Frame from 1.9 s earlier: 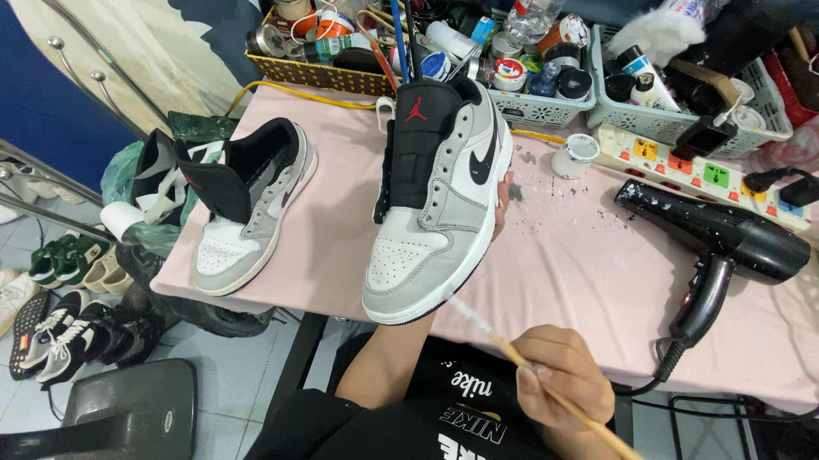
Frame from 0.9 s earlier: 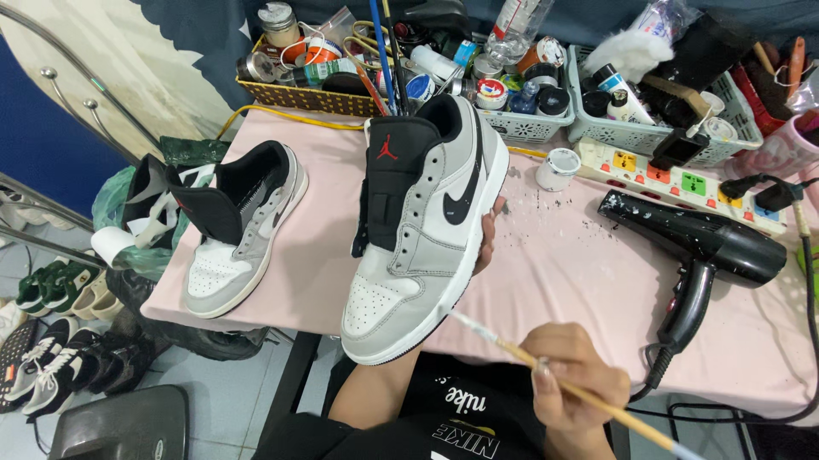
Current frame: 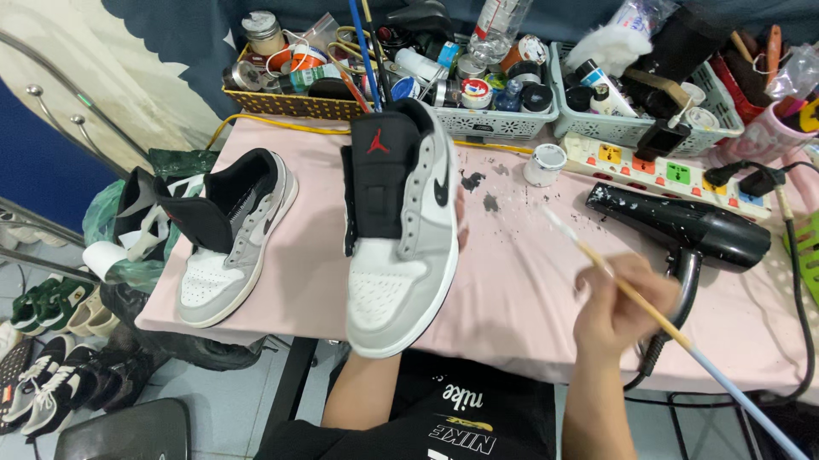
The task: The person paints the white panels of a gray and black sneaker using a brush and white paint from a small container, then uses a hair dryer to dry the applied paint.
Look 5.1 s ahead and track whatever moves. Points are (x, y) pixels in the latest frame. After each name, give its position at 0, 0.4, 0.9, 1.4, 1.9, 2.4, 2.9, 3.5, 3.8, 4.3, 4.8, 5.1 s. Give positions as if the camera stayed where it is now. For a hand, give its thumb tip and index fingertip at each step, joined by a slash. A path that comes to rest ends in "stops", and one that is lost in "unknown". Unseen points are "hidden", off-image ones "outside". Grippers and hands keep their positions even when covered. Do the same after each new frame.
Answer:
gray, white and black sneaker: (401, 230) (386, 208) (350, 203) (363, 201) (362, 202) (367, 206) (372, 204) (367, 205) (367, 206) (359, 206) (355, 209) (352, 209)
wooden paintbrush with blue end: (646, 307) (532, 261) (532, 261) (532, 261) (575, 271) (563, 323) (587, 338) (593, 337) (588, 338) (580, 348) (551, 352) (521, 368)
black hair dryer: (686, 230) (686, 230) (678, 232) (667, 228) stops
left hand: (392, 190)/(448, 178) (335, 216)/(372, 182) (304, 239)/(326, 198) (318, 221)/(354, 184) (314, 226)/(346, 183) (329, 221)/(365, 187) (331, 222)/(364, 190) (325, 224)/(359, 188) (323, 227)/(355, 189) (320, 231)/(349, 193) (314, 234)/(343, 193) (310, 236)/(339, 195)
right hand: (602, 268)/(627, 273) (542, 231)/(534, 210) (656, 278)/(675, 282) (541, 246)/(556, 219) (577, 272)/(570, 242) (563, 306)/(553, 284) (547, 316)/(559, 316) (561, 303)/(568, 314) (548, 297)/(558, 308) (539, 305)/(551, 314) (527, 307)/(523, 316) (502, 327)/(504, 333)

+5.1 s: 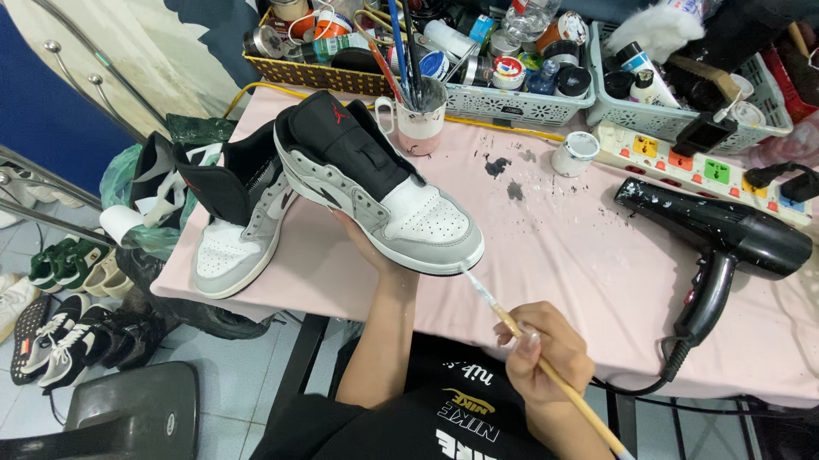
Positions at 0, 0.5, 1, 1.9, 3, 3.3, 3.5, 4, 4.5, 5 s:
gray, white and black sneaker: (376, 192) (376, 192) (384, 192) (375, 185) (361, 181) (360, 176) (368, 172) (369, 176) (378, 187) (377, 186)
wooden paintbrush with blue end: (548, 368) (582, 354) (594, 359) (553, 290) stops
black hair dryer: (720, 230) (720, 230) (720, 230) (720, 230) (682, 266) (678, 259) (661, 254) (700, 273) (715, 279) (697, 286)
left hand: (333, 217)/(364, 176) (334, 217)/(365, 175) (339, 221)/(368, 180) (341, 228)/(349, 191) (348, 224)/(318, 217) (361, 220)/(318, 214) (375, 214)/(322, 208) (349, 214)/(333, 196) (336, 216)/(356, 180) (353, 222)/(342, 202)
right hand: (531, 324)/(531, 330) (556, 306)/(567, 313) (564, 313)/(571, 320) (650, 260)/(691, 250) (655, 306)/(695, 299) (654, 298)/(694, 293) (646, 294)/(689, 290) (683, 321)/(721, 321) (688, 328)/(722, 328) (666, 325)/(706, 326)

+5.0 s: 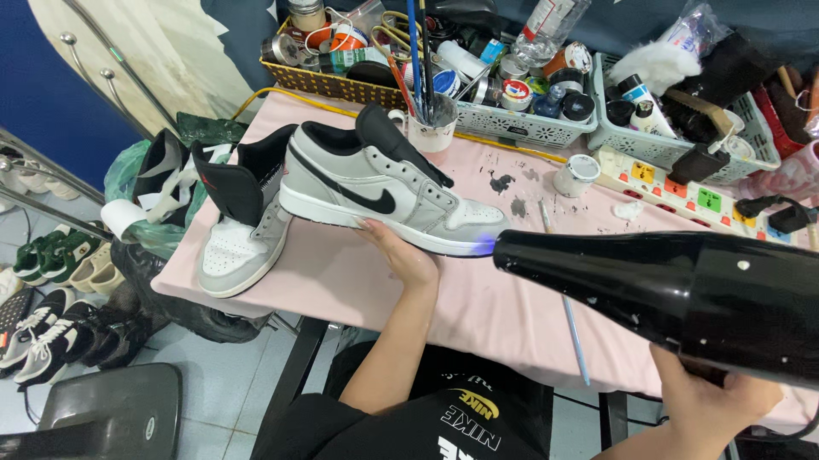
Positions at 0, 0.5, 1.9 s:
left hand: (364, 226)/(349, 206) (367, 232)/(344, 214) (348, 214)/(381, 181)

